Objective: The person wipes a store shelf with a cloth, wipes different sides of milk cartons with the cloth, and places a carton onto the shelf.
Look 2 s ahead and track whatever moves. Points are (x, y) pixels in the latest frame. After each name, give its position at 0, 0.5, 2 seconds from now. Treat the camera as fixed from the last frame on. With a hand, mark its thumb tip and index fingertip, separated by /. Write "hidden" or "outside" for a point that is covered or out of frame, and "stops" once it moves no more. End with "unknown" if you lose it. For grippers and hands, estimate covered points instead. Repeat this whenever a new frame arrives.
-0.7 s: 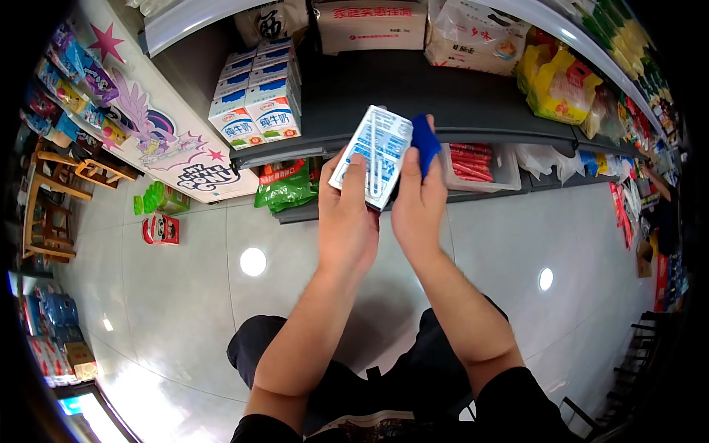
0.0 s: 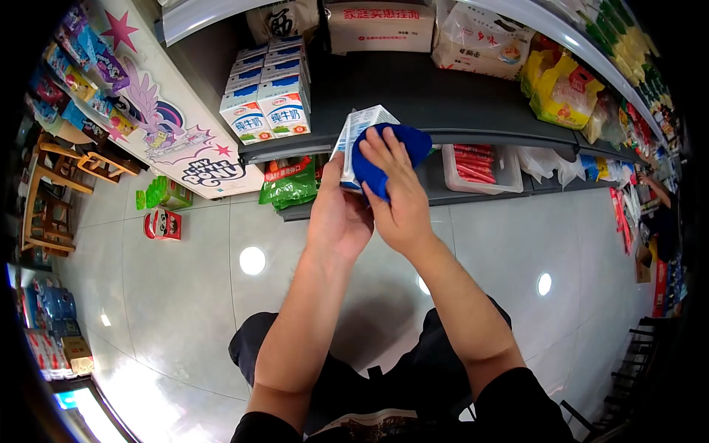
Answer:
white and blue milk carton: (361, 138) (379, 171) outside
blue cloth: (392, 155) (423, 156) hidden
left hand: (334, 153)/(363, 146) (352, 161)/(360, 164) unknown
right hand: (367, 186)/(363, 145) (433, 124)/(418, 124) (578, 160)/(508, 39)

